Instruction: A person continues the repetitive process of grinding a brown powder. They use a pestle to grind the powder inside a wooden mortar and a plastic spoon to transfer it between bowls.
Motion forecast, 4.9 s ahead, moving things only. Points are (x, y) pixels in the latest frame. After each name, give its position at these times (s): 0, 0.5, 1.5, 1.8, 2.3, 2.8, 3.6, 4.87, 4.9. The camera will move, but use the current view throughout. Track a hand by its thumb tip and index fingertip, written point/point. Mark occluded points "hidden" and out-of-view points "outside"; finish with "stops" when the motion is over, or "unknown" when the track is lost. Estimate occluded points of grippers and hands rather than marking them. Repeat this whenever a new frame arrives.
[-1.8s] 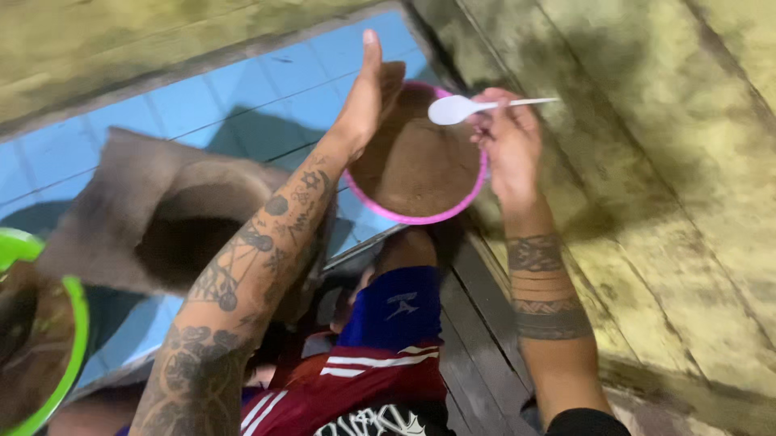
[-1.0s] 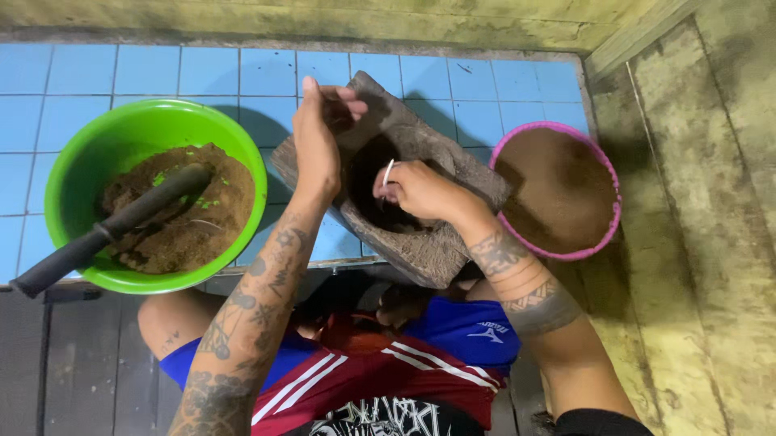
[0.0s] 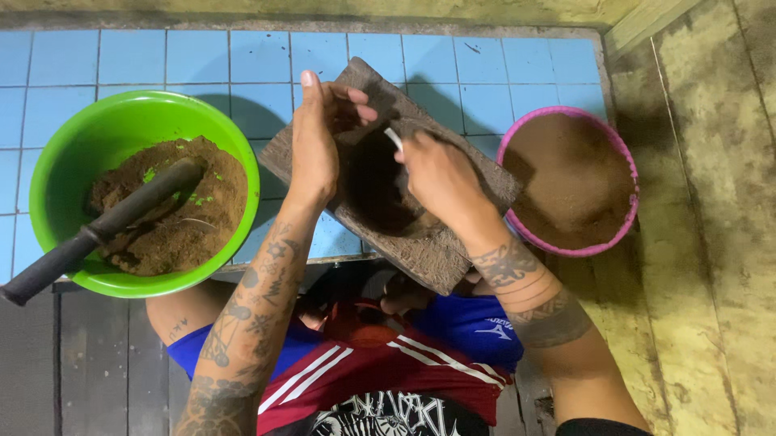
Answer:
white plastic spoon: (398, 144) (393, 165) (421, 137) (441, 141) (508, 162) (749, 202) (689, 203) (388, 155) (388, 155)
left hand: (302, 76)/(363, 102) (307, 76)/(365, 103) (349, 89)/(397, 101) (342, 123)/(375, 79) (420, 97)/(450, 62) (747, 103)/(740, 79) (631, 58)/(597, 44) (350, 82)/(372, 106) (339, 76)/(365, 102)
right hand: (412, 164)/(408, 154) (400, 180)/(396, 181) (421, 133)/(408, 136) (445, 138)/(431, 134) (510, 160)/(492, 150) (748, 194)/(721, 182) (689, 201)/(672, 193) (381, 168)/(382, 173) (381, 168)/(378, 174)

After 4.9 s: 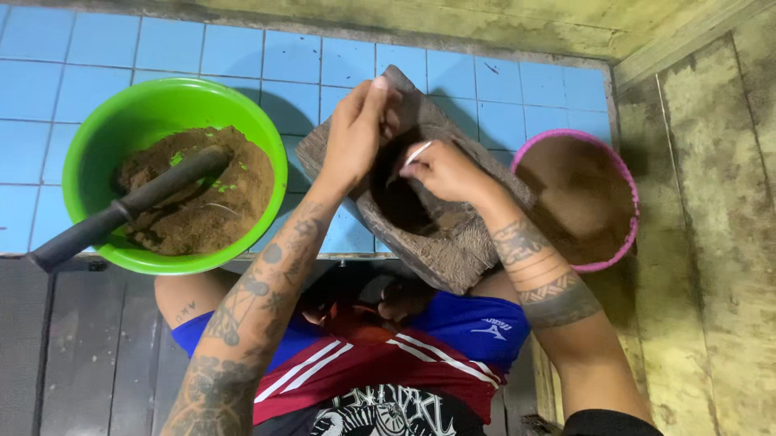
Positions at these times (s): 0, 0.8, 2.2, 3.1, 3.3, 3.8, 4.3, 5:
white plastic spoon: (410, 159) (411, 153) (425, 145) (510, 153) (566, 163) (656, 198) (639, 204) (628, 208)
left hand: (381, 79)/(399, 105) (379, 73)/(409, 109) (343, 86)/(401, 67) (459, 63)/(499, 63) (527, 63)/(560, 78) (650, 117)/(634, 139) (619, 124)/(621, 150) (609, 123)/(619, 150)
right hand: (403, 170)/(399, 175) (410, 161)/(405, 162) (423, 144)/(412, 139) (501, 152)/(490, 142) (559, 161)/(547, 153) (652, 193)/(644, 184) (636, 201)/(634, 192) (632, 200)/(618, 201)

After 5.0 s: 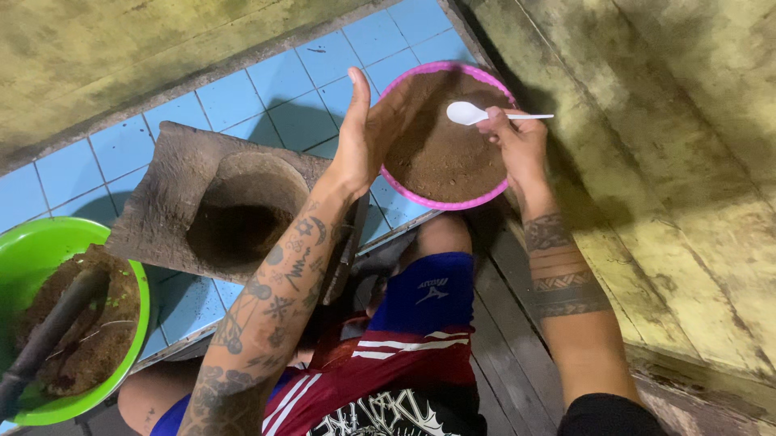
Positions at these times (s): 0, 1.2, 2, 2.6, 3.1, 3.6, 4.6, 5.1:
white plastic spoon: (495, 116) (491, 116) (248, 182) (262, 189) (258, 181) (299, 146) (504, 80) (523, 75)
left hand: (350, 72)/(419, 77) (388, 83)/(399, 81) (131, 183)/(165, 153) (164, 190)/(175, 167) (146, 177)/(177, 156) (139, 137)/(232, 111) outside/(499, 40) (443, 12)/(490, 47)
right hand: (492, 108)/(484, 114) (494, 127)/(484, 115) (229, 194)/(238, 196) (265, 200)/(279, 199) (247, 173)/(254, 183) (295, 121)/(295, 141) (516, 58)/(496, 70) (539, 56)/(522, 67)

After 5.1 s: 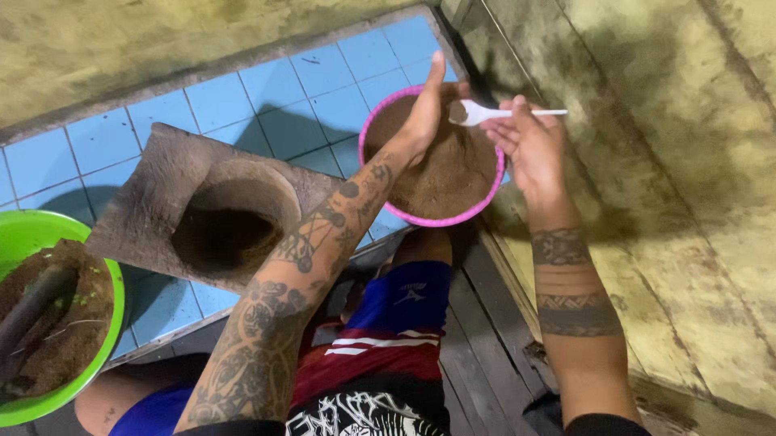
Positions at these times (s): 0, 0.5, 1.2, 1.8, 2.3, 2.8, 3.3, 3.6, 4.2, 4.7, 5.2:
white plastic spoon: (503, 113) (486, 133) (327, 93) (244, 204) (235, 194) (250, 169) (268, 162) (269, 166) (361, 144) (494, 144) (492, 138)
left hand: (435, 54)/(475, 84) (420, 67)/(432, 69) (169, 127)/(212, 123) (108, 152)/(175, 148) (116, 157)/(172, 147) (112, 175)/(189, 154) (102, 172)/(170, 119) (127, 179)/(162, 123) (233, 116)/(269, 66) (420, 84)/(451, 52) (436, 78)/(435, 60)
right hand: (518, 98)/(502, 105) (485, 129)/(479, 129) (320, 94)/(327, 91) (238, 215)/(260, 218) (226, 199)/(239, 204) (240, 147)/(243, 169) (273, 146)/(262, 159) (269, 155)/(263, 165) (366, 133)/(354, 137) (506, 134)/(488, 139) (505, 124)/(486, 139)

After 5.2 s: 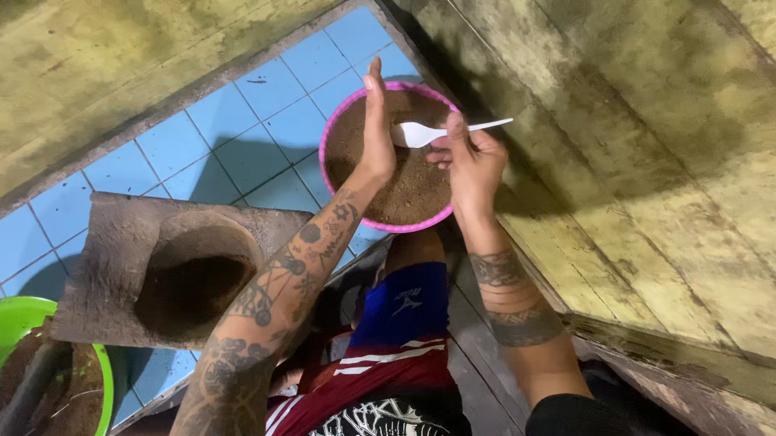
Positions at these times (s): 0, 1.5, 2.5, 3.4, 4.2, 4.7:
white plastic spoon: (446, 132) (189, 263) (193, 235) (213, 201) (401, 118) (431, 124)
left hand: (367, 83)/(371, 58) (117, 238)/(134, 224) (90, 247)/(131, 235) (56, 258)/(129, 222) (275, 90)/(324, 72) (296, 98)/(337, 97)
right hand: (456, 116)/(441, 134) (189, 277)/(197, 283) (184, 238)/(196, 244) (204, 187)/(207, 199) (405, 102)/(397, 116) (431, 120)/(420, 122)

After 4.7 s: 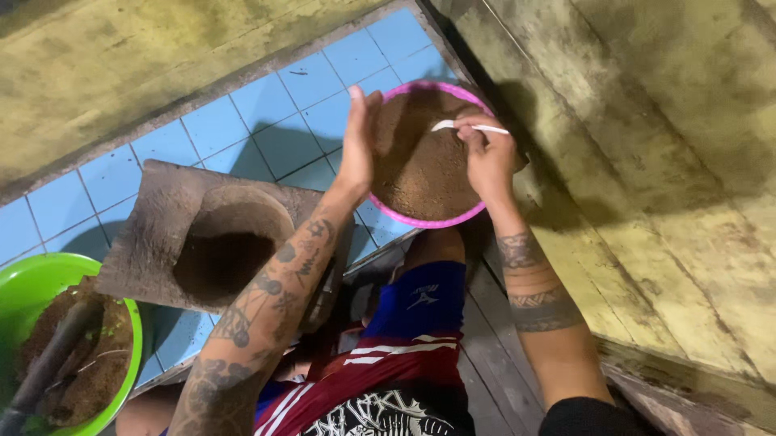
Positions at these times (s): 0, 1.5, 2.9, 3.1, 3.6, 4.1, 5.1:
white plastic spoon: (468, 126) (241, 210) (237, 213) (250, 220) (237, 222) (223, 207) (226, 175)
left hand: (350, 87)/(381, 93) (114, 225)/(158, 204) (104, 218)/(150, 197) (108, 216)/(151, 194) (102, 219)/(146, 197) (84, 226)/(150, 193) (76, 224)/(156, 178)
right hand: (468, 122)/(457, 123) (255, 213)/(264, 221) (266, 222)/(275, 223) (269, 228)/(281, 230) (253, 223)/(260, 229) (215, 203)/(221, 216) (217, 165)/(218, 179)

